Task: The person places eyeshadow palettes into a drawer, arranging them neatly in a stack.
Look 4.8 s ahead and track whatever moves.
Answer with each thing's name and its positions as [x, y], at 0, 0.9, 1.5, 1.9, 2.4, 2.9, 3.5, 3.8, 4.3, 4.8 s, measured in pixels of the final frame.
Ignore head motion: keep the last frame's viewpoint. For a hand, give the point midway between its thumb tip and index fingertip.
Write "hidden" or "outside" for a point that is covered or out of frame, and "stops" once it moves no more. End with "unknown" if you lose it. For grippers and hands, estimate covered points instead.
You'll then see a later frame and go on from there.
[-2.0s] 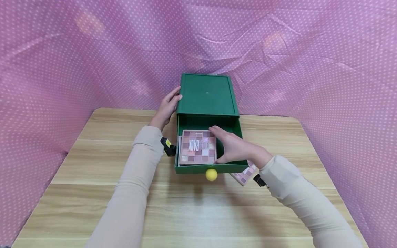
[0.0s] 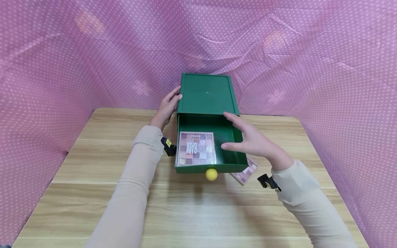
pink square eyeshadow palette: [245, 173] [245, 173] [245, 173] [245, 173] [245, 173] [244, 171] [245, 172] [246, 172] [251, 164] [256, 153]
right hand: [221, 129] [255, 125] [256, 144] [251, 157] [244, 168] [240, 170] [241, 171] [243, 171] [252, 168] [261, 156]

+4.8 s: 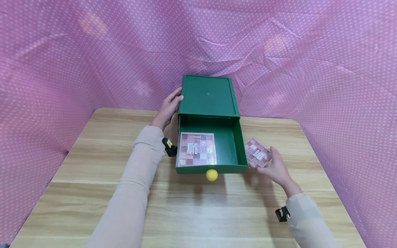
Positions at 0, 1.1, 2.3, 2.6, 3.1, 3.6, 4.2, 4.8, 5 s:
pink square eyeshadow palette: [256, 154] [266, 136] [251, 123] [238, 126] [219, 134] [207, 141] [201, 145] [198, 148] [198, 148]
right hand: [261, 157] [272, 141] [260, 127] [248, 128] [229, 135] [216, 140] [209, 143] [205, 147] [205, 148]

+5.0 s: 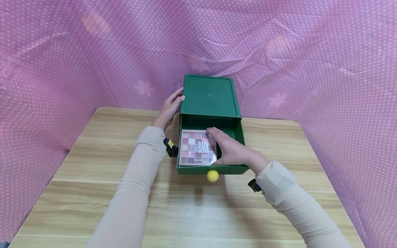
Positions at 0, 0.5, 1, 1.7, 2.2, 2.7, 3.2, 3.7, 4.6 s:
green drawer with yellow knob: [213, 147] [213, 147] [213, 147] [213, 147] [213, 147] [213, 147] [213, 147] [212, 145] [214, 138]
right hand: [206, 147] [206, 142] [208, 141] [204, 178] [197, 194] [198, 194] [201, 182] [204, 176] [207, 165]

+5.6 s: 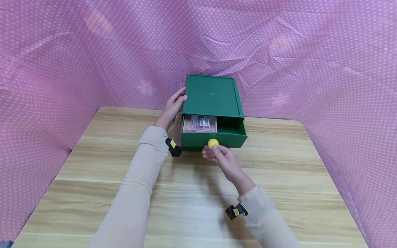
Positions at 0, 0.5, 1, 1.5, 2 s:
green drawer with yellow knob: [214, 128] [213, 125] [212, 123] stops
right hand: [206, 145] [205, 138] [205, 132] [205, 128] [205, 127]

